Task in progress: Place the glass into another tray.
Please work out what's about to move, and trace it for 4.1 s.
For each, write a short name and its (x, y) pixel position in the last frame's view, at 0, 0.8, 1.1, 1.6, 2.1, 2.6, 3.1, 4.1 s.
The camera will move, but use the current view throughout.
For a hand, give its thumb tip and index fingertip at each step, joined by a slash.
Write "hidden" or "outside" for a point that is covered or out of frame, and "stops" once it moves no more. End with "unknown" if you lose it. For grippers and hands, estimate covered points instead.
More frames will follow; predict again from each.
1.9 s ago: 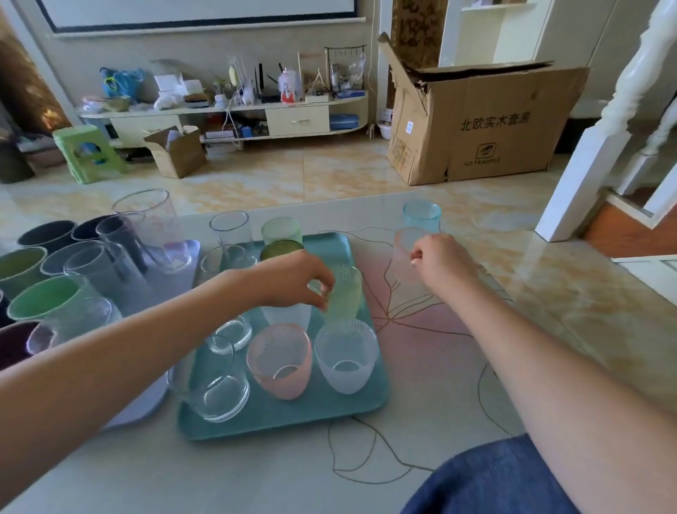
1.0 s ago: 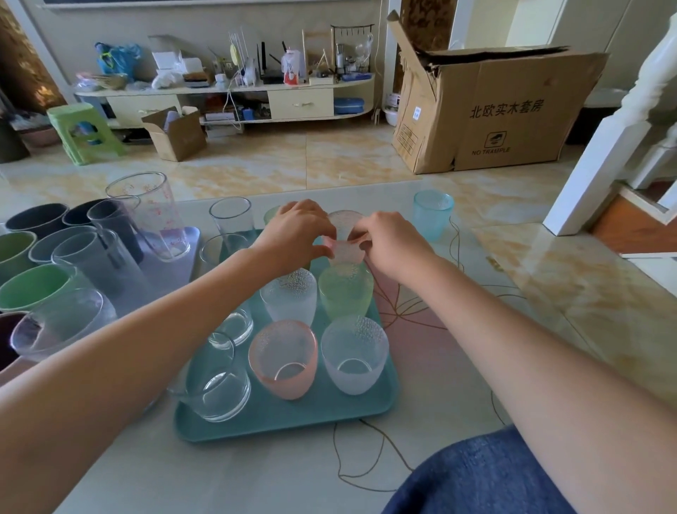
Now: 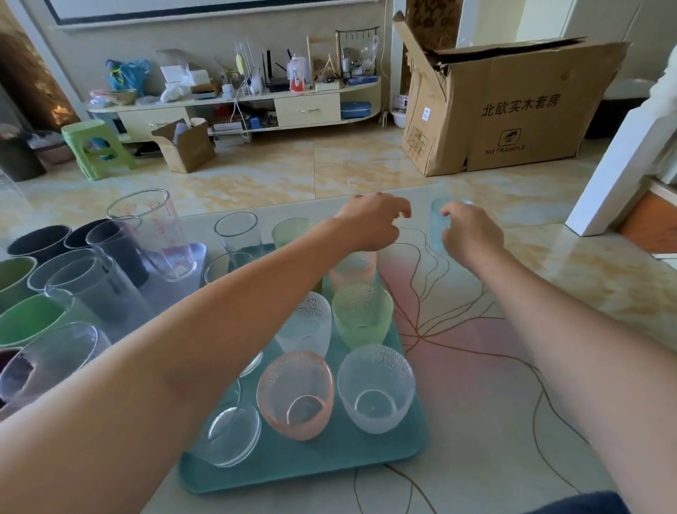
blue textured glass: (444, 224) (359, 232) (344, 228) (414, 245) stops
teal tray: (307, 366) (307, 366) (307, 366) (307, 366) (309, 344) (323, 348) (372, 353) (367, 354)
left hand: (388, 223)/(409, 209) (360, 222)/(358, 212) (339, 236)/(337, 226) (276, 209)/(301, 203) (161, 287)/(189, 260) (196, 300)/(204, 281) (266, 327)/(285, 329) (288, 220)/(317, 219)
right hand: (461, 226)/(451, 212) (371, 223)/(367, 224) (364, 230)/(346, 229) (386, 242)/(376, 231) (399, 350)/(415, 363) (416, 340)/(420, 351) (478, 367)/(477, 378) (457, 208)/(423, 212)

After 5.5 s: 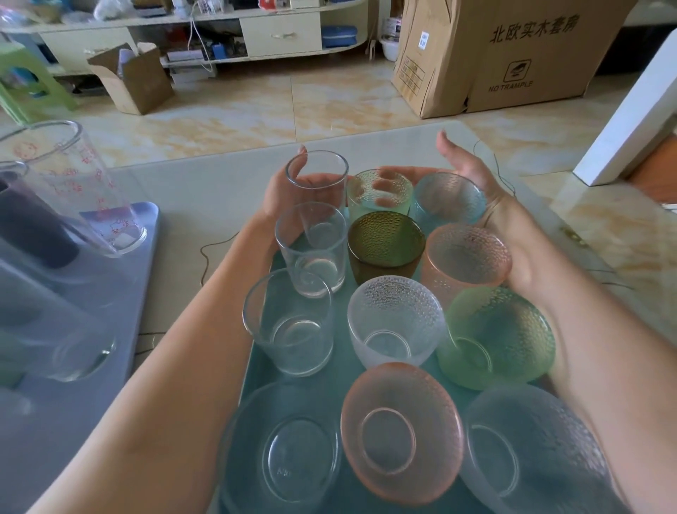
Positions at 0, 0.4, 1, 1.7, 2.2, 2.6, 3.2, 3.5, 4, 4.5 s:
light green textured glass: (494, 338) (494, 338) (494, 338) (494, 338) (494, 338) (478, 347) (479, 322) stops
left hand: (307, 156)/(346, 191) (282, 170)/(324, 180) (224, 217)/(264, 202) (248, 444)/(173, 381) (286, 493)/(181, 379) (392, 486)/(366, 427) (279, 449)/(275, 361) (242, 292)/(274, 285) (264, 308)/(284, 294) (263, 312)/(271, 281)
right hand: (435, 134)/(375, 178) (476, 148)/(409, 181) (539, 175)/(465, 195) (591, 497)/(610, 437) (655, 480)/(670, 404) (422, 364)/(391, 343) (492, 252)/(461, 225) (519, 274)/(475, 272) (490, 273)/(468, 263) (498, 225)/(468, 207)

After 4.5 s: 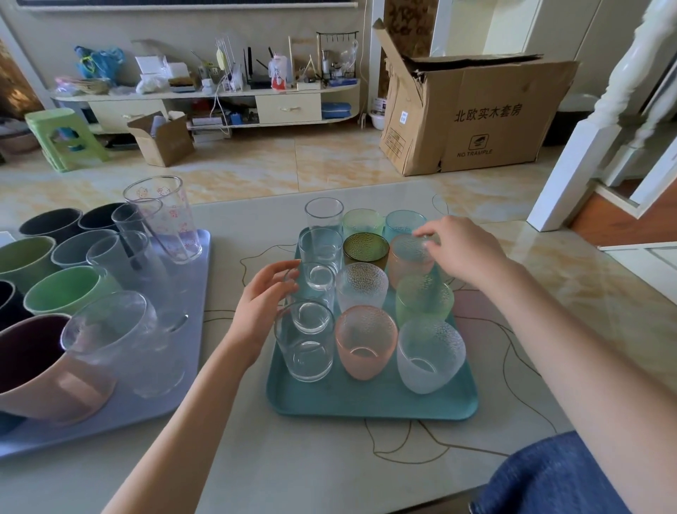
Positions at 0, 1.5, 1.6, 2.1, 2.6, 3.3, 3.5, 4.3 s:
light green textured glass: (424, 299) (412, 290) (411, 291) (414, 290) (427, 253) stops
left hand: (296, 280)/(302, 262) (342, 266)/(353, 261) (365, 279)/(370, 278) (364, 275)/(368, 272) (288, 272)/(301, 265) (293, 307)/(291, 306) (287, 307)/(295, 309) (239, 311)/(252, 317)
right hand: (427, 237)/(413, 229) (449, 286)/(444, 299) (446, 284)/(441, 295) (425, 268)/(457, 298) (434, 321)/(454, 337) (361, 357)/(371, 353) (367, 354)/(372, 353) (456, 265)/(453, 277)

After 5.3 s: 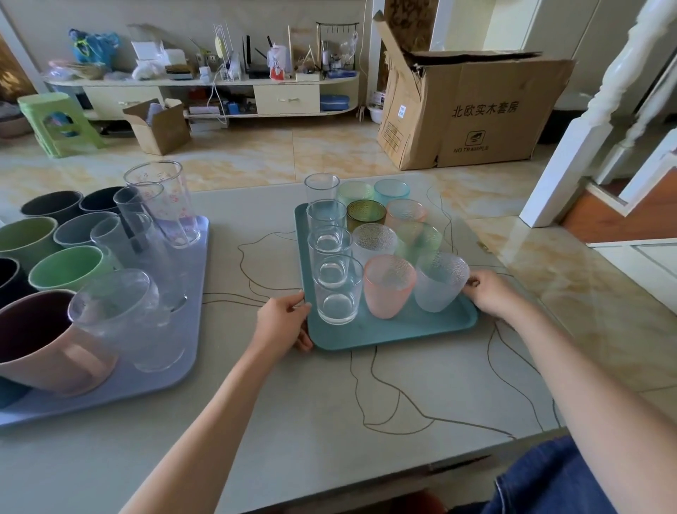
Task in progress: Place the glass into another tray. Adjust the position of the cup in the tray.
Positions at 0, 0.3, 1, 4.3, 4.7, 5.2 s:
lavender tray: (89, 304) (89, 304) (94, 315) (155, 312) stops
dark teal ribbed cup: outside outside outside outside (65, 344) (47, 349)
clear plastic mug: (126, 319) (126, 319) (126, 319) (126, 319) (126, 319) (206, 318)
left hand: (306, 305)/(312, 294) (265, 304)/(272, 284) outside unknown
right hand: (461, 287)/(460, 295) (486, 249)/(476, 256) (188, 318)/(195, 339) unknown

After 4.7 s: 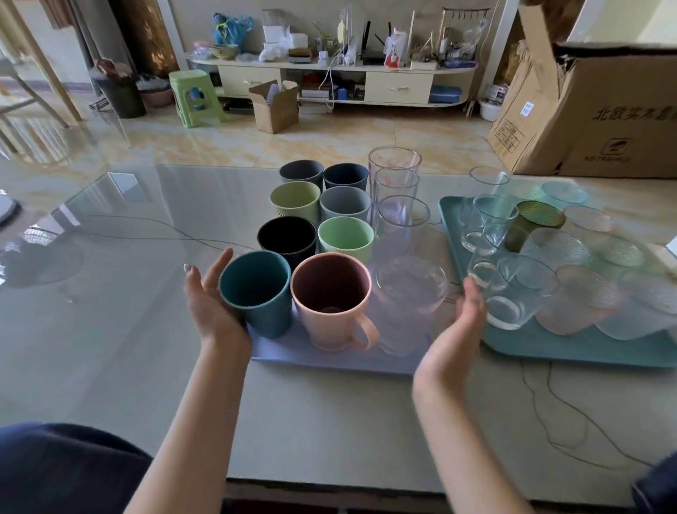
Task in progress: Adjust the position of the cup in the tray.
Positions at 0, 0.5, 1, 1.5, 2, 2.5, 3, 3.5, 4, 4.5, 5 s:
left hand: (196, 264)/(238, 252) (275, 289)/(240, 264) (281, 286)/(251, 266) (310, 309)/(242, 271) (298, 323)/(249, 281) (299, 325)/(255, 288) (297, 325)/(257, 287) (296, 326)/(258, 289) (265, 335)/(248, 282) (279, 226)/(272, 232) (283, 208)/(272, 219)
right hand: (465, 285)/(463, 270) (333, 321)/(435, 295) (348, 323)/(442, 298) (408, 343)/(455, 293) (367, 344)/(372, 344) (366, 351)/(372, 355) (391, 325)/(433, 277) (393, 330)/(429, 286) (443, 301)/(448, 244) (375, 230)/(400, 185) (399, 166)/(416, 159)

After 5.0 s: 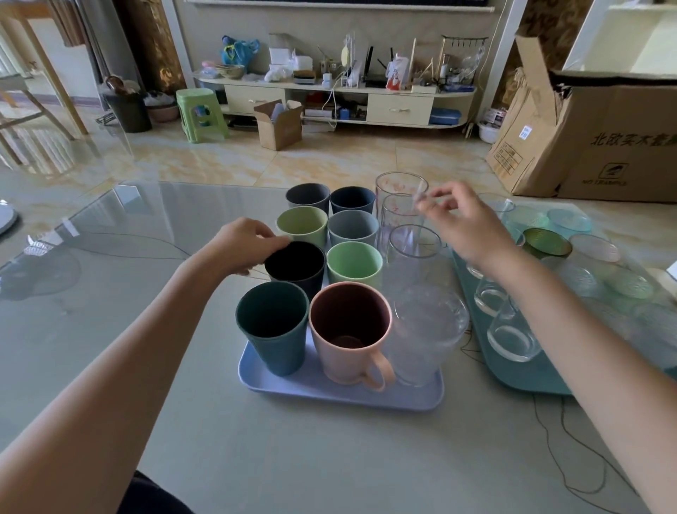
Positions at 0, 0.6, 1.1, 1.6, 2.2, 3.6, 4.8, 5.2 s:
navy ribbed cup: (352, 199) (352, 199) (350, 201) (349, 202) (347, 202) (338, 197) stops
left hand: (291, 233)/(279, 243) (295, 223)/(289, 207) (289, 191)/(296, 189) (314, 202)/(321, 200) (312, 198)/(319, 203) (274, 204)/(259, 214) (271, 256)/(266, 266) (277, 267)/(252, 293)
right hand: (411, 197)/(426, 188) (386, 217)/(410, 186) (334, 188)/(343, 186) (342, 205)/(346, 201) (334, 204)/(344, 202) (336, 221)/(340, 217) (323, 249)/(325, 247) (328, 285)/(319, 274)

